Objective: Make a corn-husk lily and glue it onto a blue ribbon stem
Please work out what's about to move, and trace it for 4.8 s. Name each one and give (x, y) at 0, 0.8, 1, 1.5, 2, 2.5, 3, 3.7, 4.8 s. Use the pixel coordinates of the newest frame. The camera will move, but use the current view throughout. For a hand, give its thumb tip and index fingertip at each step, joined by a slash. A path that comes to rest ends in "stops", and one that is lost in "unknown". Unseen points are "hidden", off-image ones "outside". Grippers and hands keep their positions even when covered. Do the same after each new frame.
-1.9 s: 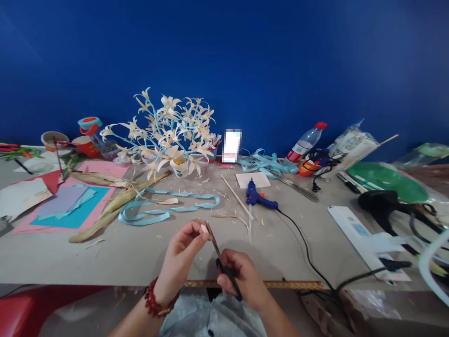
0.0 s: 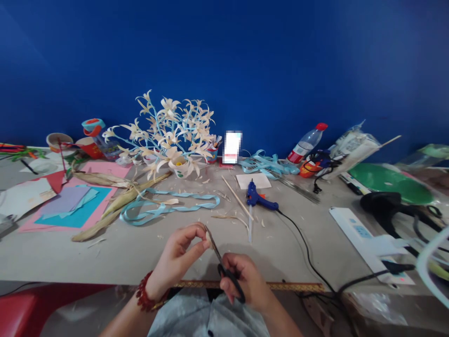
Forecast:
black-handled scissors: (222, 264) (221, 241) (218, 246) (212, 237) stops
small corn-husk petal: (208, 239) (202, 230) (204, 223) (207, 216) (210, 210) stops
left hand: (209, 241)/(205, 248) (202, 231)/(201, 228) (204, 223)/(204, 222) (209, 212)/(213, 212) (207, 213)/(208, 218) (198, 209)/(202, 211) (200, 208)/(205, 211) (203, 209)/(206, 209) (203, 209)/(204, 213)
right hand: (222, 283)/(229, 277) (226, 252)/(230, 245) (224, 252)/(224, 245) (213, 211)/(211, 213) (214, 213)/(214, 216) (216, 214)/(215, 217) (218, 212)/(218, 216) (217, 212)/(216, 215) (216, 212)/(214, 209)

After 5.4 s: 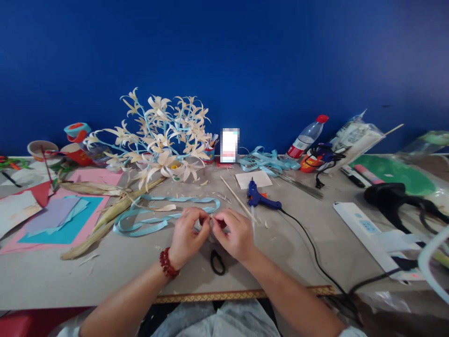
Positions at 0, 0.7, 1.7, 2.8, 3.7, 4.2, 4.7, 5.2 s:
small corn-husk petal: (210, 219) (210, 219) (210, 219) (209, 219) (210, 219) (211, 217) (210, 221) (212, 234)
left hand: (206, 219)/(207, 222) (200, 217)/(205, 218) (208, 222)/(210, 226) (206, 221)/(207, 227) (204, 221)/(206, 228) (204, 220)/(209, 222) (203, 218)/(210, 219) (206, 230)/(206, 234)
right hand: (215, 221)/(214, 224) (218, 219)/(218, 225) (214, 221)/(213, 223) (213, 221)/(212, 223) (219, 218)/(216, 219) (219, 216)/(216, 218) (215, 224)/(214, 226) (219, 230)/(220, 233)

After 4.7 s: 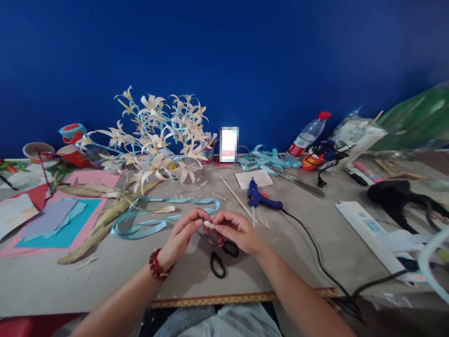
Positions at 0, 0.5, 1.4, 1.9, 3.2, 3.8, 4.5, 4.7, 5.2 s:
small corn-husk petal: (209, 225) (211, 238) (211, 235) (215, 241) (212, 235) (210, 234) (205, 226) (209, 237) (192, 220)
left hand: (202, 221)/(209, 222) (206, 234)/(205, 238) (205, 231)/(207, 234) (214, 239)/(211, 243) (208, 232)/(206, 236) (207, 231)/(206, 232) (204, 225)/(207, 229) (208, 234)/(210, 239) (187, 217)/(192, 221)
right hand: (214, 227)/(214, 229) (219, 235)/(220, 237) (216, 233)/(218, 236) (217, 239)/(219, 240) (219, 230)/(220, 230) (214, 234)/(217, 235) (204, 175)/(202, 177) (217, 176)/(212, 175) (232, 224)/(230, 224)

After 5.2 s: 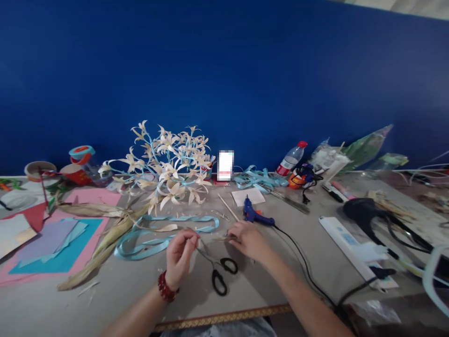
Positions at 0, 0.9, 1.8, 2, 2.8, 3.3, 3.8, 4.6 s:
black-handled scissors: (216, 267) (216, 267) (220, 272) (227, 273) (223, 268) (223, 266) (224, 267) (225, 270)
small corn-husk petal: (197, 238) (219, 263) (211, 244) (206, 238) stops
narrow corn-husk strip: (220, 238) (215, 250) (205, 233) (199, 227) stops
left hand: (193, 236)/(197, 239) (214, 253)/(219, 257) (207, 235)/(205, 239) (202, 231)/(200, 234) (204, 231)/(202, 236) stops
right hand: (232, 241)/(230, 240) (218, 235)/(220, 236) (234, 282)/(230, 275) (237, 285)/(238, 280) (223, 277)/(225, 281) (223, 274)/(225, 282) (224, 275)/(228, 282) (224, 278)/(233, 283)

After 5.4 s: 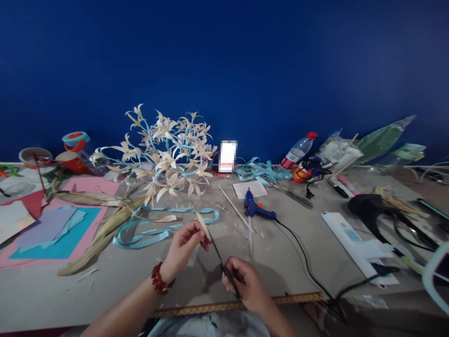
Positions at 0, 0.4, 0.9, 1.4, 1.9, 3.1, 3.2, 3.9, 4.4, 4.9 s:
black-handled scissors: (223, 266) (223, 268) (224, 268) (226, 268) (228, 267) (237, 234) (235, 234) (231, 232) (229, 231) (228, 240)
small corn-husk petal: (207, 234) (207, 236) (210, 241) (209, 243) (210, 245) (219, 246) (218, 249) (213, 236) (212, 234) (207, 230)
narrow corn-husk strip: (201, 223) (202, 223) (207, 228) (208, 230) (210, 232) (212, 230) stops
left hand: (207, 230)/(205, 237) (207, 232)/(206, 240) (211, 238)/(208, 246) (210, 238)/(206, 245) (212, 240)/(207, 247) (219, 246)/(214, 250) (218, 247)/(213, 251) (215, 240)/(212, 240) (215, 240)/(212, 241) (210, 235)/(208, 237)
right hand: (222, 273)/(231, 279) (222, 276)/(231, 282) (218, 281)/(232, 280) (223, 280)/(235, 279) (226, 279)/(240, 279) (222, 243)/(229, 238) (220, 246)/(227, 240) (216, 242)/(223, 238) (215, 242)/(222, 238) (214, 252)/(223, 245)

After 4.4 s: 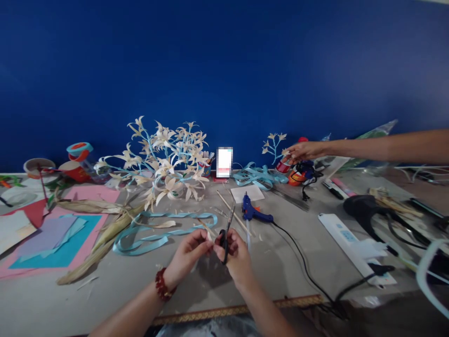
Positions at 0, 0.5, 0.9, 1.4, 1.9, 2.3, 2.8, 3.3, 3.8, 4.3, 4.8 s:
black-handled scissors: (227, 234) (226, 243) (221, 262) (219, 266) (219, 261) (219, 261) (220, 263) (221, 264) (222, 263) (224, 264) (231, 262)
small corn-husk petal: (210, 237) (205, 233) (201, 231) (200, 230) (202, 232) (202, 231) (202, 233) (207, 239) (208, 240) (208, 243) (204, 234)
left hand: (212, 242)/(210, 244) (207, 237)/(206, 240) (204, 235)/(203, 237) (204, 233)/(205, 236) (205, 235)/(204, 240) (205, 235)/(204, 240) (205, 236)/(203, 240) (210, 243)/(208, 251) (209, 243)/(208, 251) (211, 245)/(209, 253) (207, 238)/(203, 243)
right hand: (213, 245)/(220, 240) (212, 254)/(221, 248) (214, 276)/(220, 271) (214, 281)/(223, 275) (213, 273)/(223, 271) (210, 271)/(224, 271) (211, 272)/(226, 273) (214, 275)/(228, 274) (214, 273)/(229, 274) (215, 272)/(231, 275) (226, 274)/(238, 272)

